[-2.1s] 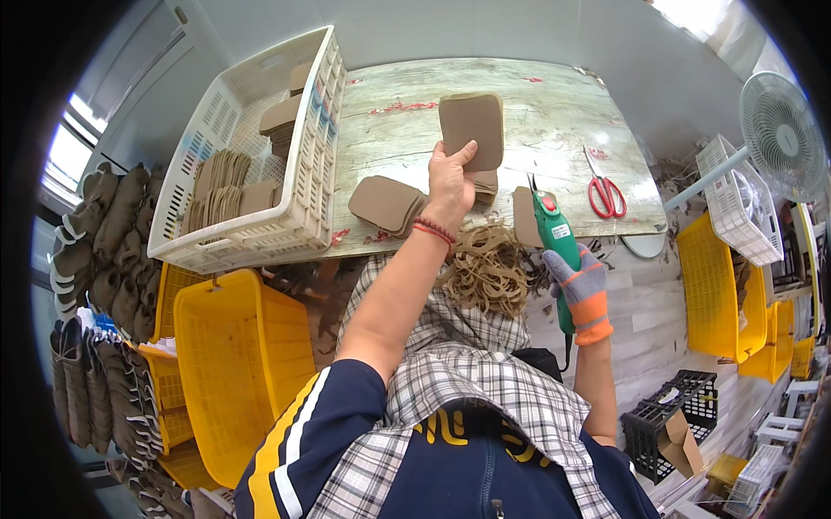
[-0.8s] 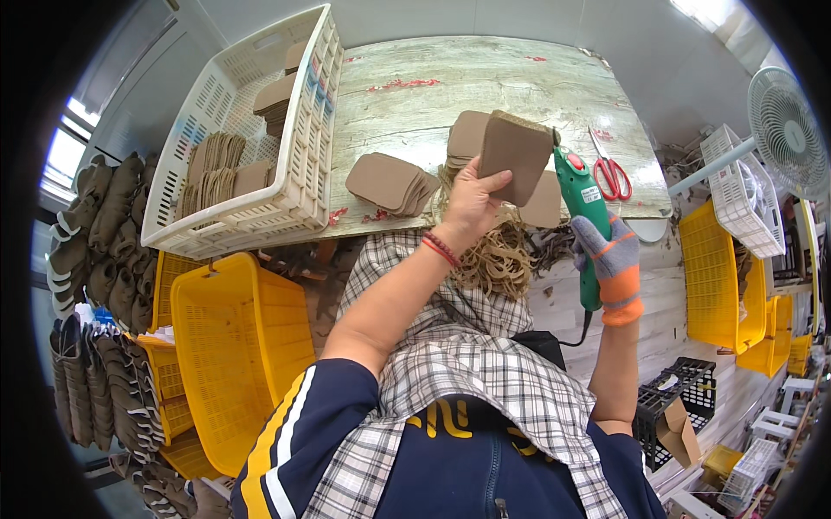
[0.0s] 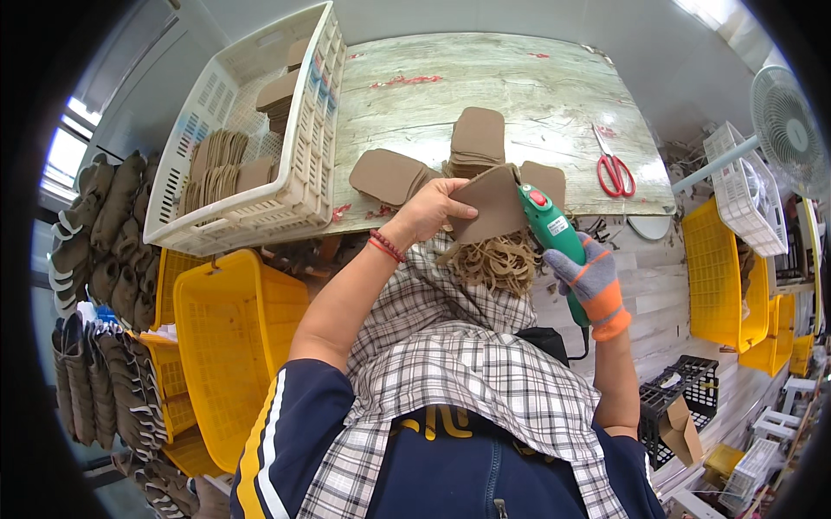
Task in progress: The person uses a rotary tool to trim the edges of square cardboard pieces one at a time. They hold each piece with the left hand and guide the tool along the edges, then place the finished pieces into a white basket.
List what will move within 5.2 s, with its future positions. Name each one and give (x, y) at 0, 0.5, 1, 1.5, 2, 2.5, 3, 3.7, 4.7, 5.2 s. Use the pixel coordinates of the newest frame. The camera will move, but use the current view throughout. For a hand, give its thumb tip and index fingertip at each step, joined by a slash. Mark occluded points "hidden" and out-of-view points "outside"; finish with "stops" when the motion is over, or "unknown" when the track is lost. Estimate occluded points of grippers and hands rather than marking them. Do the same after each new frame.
green electric cutter: (554, 232) (546, 242) (532, 253) (520, 246) (549, 235) (562, 245) (557, 223) (557, 209) (575, 227) (558, 239)
brown rounded cardboard piece: (490, 205) (451, 201) (447, 214) (448, 241) (383, 179) stops
brown rounded cardboard piece: (478, 134) (478, 134) (478, 134) (478, 134) (478, 134) (500, 133) (463, 121) (485, 126) (488, 167) (476, 184)
left hand: (475, 212)/(485, 192) (445, 192)/(447, 178) (451, 196)/(454, 187) (461, 226)/(470, 213) (400, 127)/(430, 102) (476, 143)/(484, 113) (465, 132)/(455, 126) (492, 142)/(485, 127) (472, 180)/(477, 153) (458, 196)/(468, 171)
right hand: (546, 254)/(555, 243) (543, 264)/(549, 257) (534, 275)/(540, 267) (518, 267)/(525, 261) (548, 255)/(551, 250) (555, 261)/(561, 257) (548, 244)/(555, 238) (544, 231)/(554, 225) (571, 250)/(577, 245) (554, 264)/(561, 252)

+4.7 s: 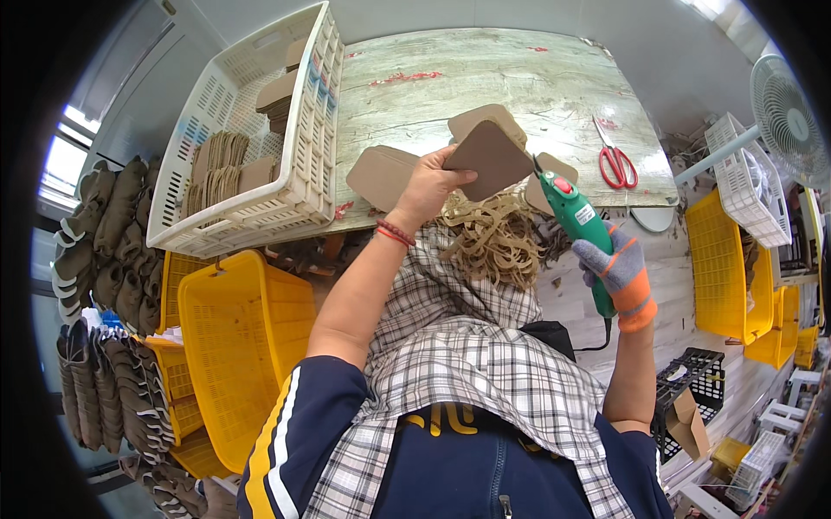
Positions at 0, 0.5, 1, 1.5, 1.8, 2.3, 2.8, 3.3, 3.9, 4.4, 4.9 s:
green electric cutter: (578, 219) (562, 232) (563, 235) (559, 222) (567, 229) (561, 224) (560, 239) (553, 251) (542, 251) (540, 230) (559, 230)
brown rounded cardboard piece: (490, 161) (479, 178) (481, 183) (496, 210) (473, 178) (489, 189) (477, 214) (465, 203) (476, 227) (417, 183) (382, 170)
left hand: (474, 175)/(478, 148) (461, 191)/(469, 165) (464, 195)/(473, 173) (479, 218)/(491, 196) (460, 191)/(466, 165) (472, 202)/(481, 176) (461, 216)/(479, 200) (457, 184)/(461, 176) (475, 208)/(482, 201) (411, 171)/(415, 156) (470, 138)/(454, 117)
right hand: (575, 243)/(581, 237) (558, 257)/(565, 245) (559, 262)/(566, 248) (554, 246)/(560, 235) (561, 253)/(568, 245) (556, 249)/(562, 241) (556, 266)/(563, 254) (552, 278)/(558, 266) (539, 275)/(546, 262) (535, 254)/(541, 243) (554, 250)/(562, 248)

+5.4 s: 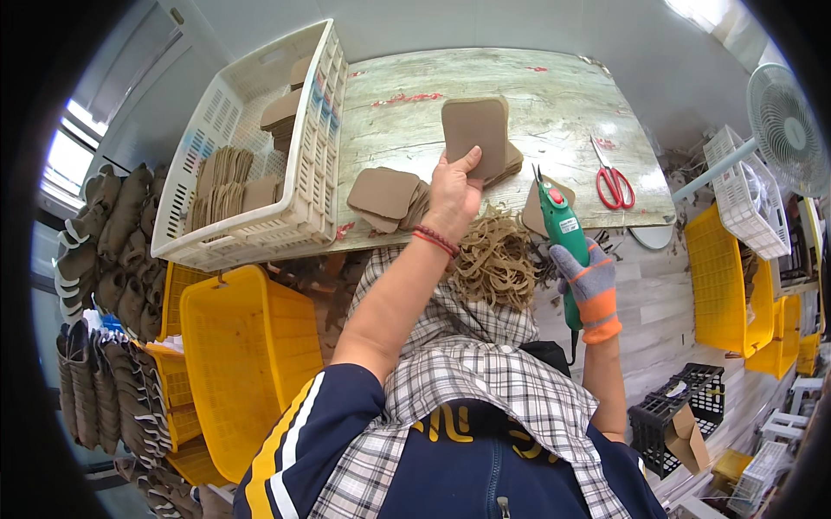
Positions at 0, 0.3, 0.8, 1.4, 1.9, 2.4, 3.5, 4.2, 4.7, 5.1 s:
green electric cutter: (562, 230) (554, 221) (565, 212) (581, 226) (566, 248) (557, 252) (544, 272) (530, 268) (540, 249) (555, 248)
brown rounded cardboard piece: (475, 136) (480, 135) (506, 160) (507, 176) (495, 204) (479, 221) (457, 230) (465, 255) (385, 189) (383, 192)
brown rounded cardboard piece: hidden hidden (471, 164) (471, 164) (471, 164) (471, 164) (471, 164) (471, 164) (471, 164) (489, 151)
left hand: (477, 146)/(467, 134) (482, 147)/(480, 139) (510, 172)/(508, 158) (499, 189)/(499, 170) (480, 212)/(489, 191) (468, 217)/(470, 203) (455, 214)/(457, 200) (470, 242)/(477, 228) (380, 172)/(379, 153) (480, 165)/(462, 144)
right hand: (553, 250)/(561, 246) (544, 246)/(554, 241) (553, 233)/(560, 230) (577, 249)/(581, 247) (558, 272)/(567, 263) (552, 273)/(558, 269) (541, 296)/(548, 288) (526, 293)/(534, 285) (539, 269)/(543, 265) (550, 269)/(557, 266)

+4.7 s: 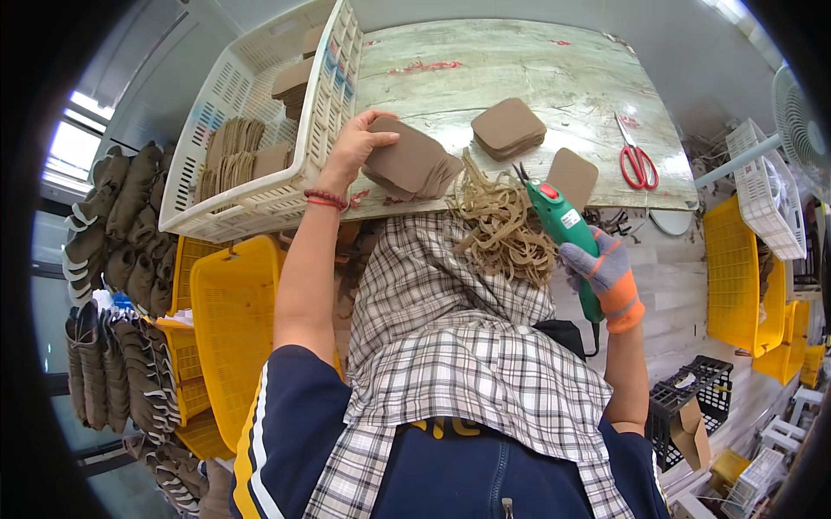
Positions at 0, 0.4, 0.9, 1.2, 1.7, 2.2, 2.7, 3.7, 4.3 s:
green electric cutter: (564, 223) (578, 224) (590, 208) (584, 201) (591, 194) (606, 192) (585, 226) (571, 237) (555, 235)
brown rounded cardboard piece: (506, 123) (511, 121) (501, 105) (507, 104) (527, 129) (534, 152) (510, 180) (475, 194) (487, 217)
left hand: (398, 138)/(398, 119) (503, 136)/(484, 113) (507, 118)/(499, 107) (511, 117)/(503, 105) (533, 142)/(532, 128) (532, 167)/(531, 147) (497, 195)/(506, 168) (470, 174)/(472, 166) (491, 202)/(494, 190)
right hand: (562, 244)/(566, 240) (573, 245)/(580, 243) (581, 228)/(587, 226) (574, 227)/(584, 222) (580, 215)/(586, 212) (599, 218)/(603, 215) (579, 254)/(589, 240) (569, 263)/(575, 258) (553, 259)/(557, 251)

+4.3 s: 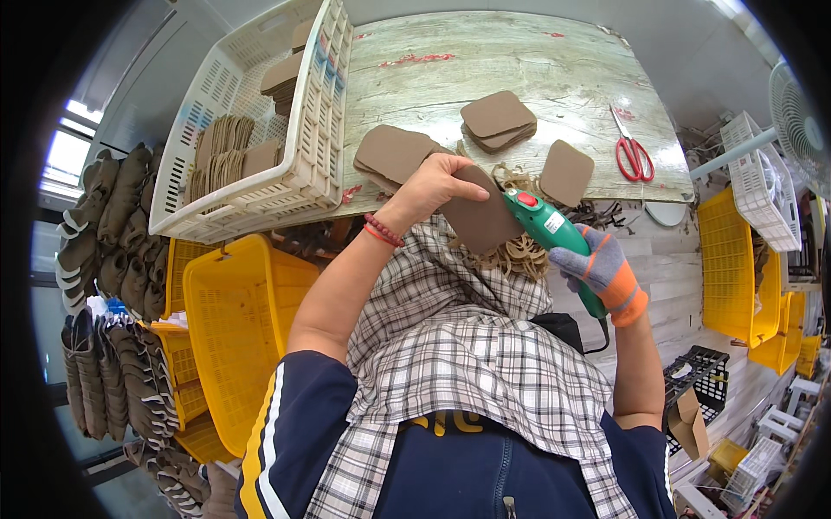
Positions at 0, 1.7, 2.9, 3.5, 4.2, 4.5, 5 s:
green electric cutter: (552, 228) (787, 313) (576, 185) (581, 176) (589, 200) (580, 215) (573, 216)
brown rounded cardboard piece: (482, 211) (390, 153) stops
brown rounded cardboard piece: (496, 113) (500, 97) (499, 96) (520, 127) (510, 141) (507, 168) (495, 195)
left hand: (486, 196)/(488, 183) (478, 103)/(474, 87) (504, 114)/(493, 99) (522, 143)/(518, 126) (496, 155)/(500, 135) (492, 178)/(501, 158) (482, 194)/(490, 178)
right hand: (550, 254)/(554, 244) (804, 273)/(814, 277) (560, 210)/(576, 195) (565, 201)/(580, 190) (581, 227)/(593, 210) (571, 242)/(586, 222) (565, 244)/(576, 225)

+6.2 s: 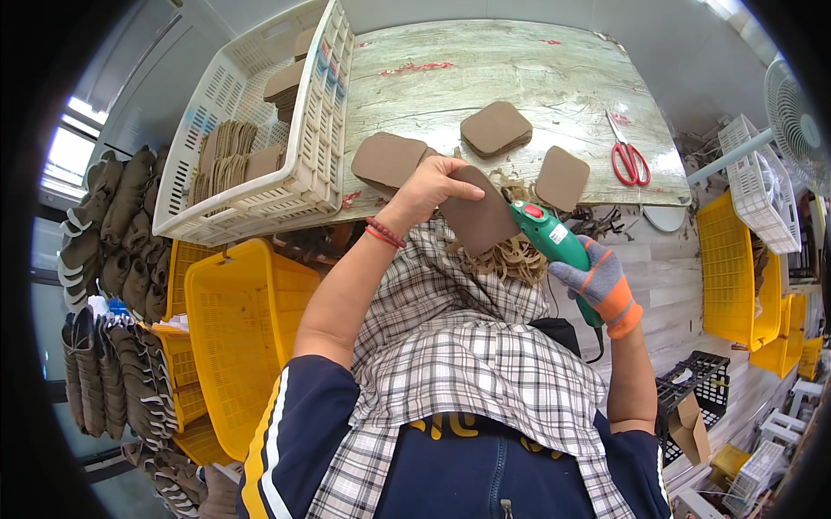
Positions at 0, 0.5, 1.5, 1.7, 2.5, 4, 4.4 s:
green electric cutter: (554, 240) (545, 229) (577, 216) (578, 205) (581, 188) (580, 222) (574, 226)
brown rounded cardboard piece: (476, 211) (484, 232) (393, 157) stops
brown rounded cardboard piece: (495, 126) (495, 126) (504, 120) (492, 113) (521, 133) (499, 199) (495, 194)
left hand: (479, 194)/(483, 182) (490, 217)/(497, 205) (493, 139)/(480, 117) (498, 125)/(489, 111) (524, 145)/(521, 130) (489, 193)/(489, 176) (486, 177)/(485, 166)
right hand: (550, 269)/(558, 249) (541, 257)/(548, 239) (569, 236)/(579, 228) (566, 226)/(578, 217) (568, 210)/(582, 201) (574, 250)/(582, 235) (568, 254)/(578, 238)

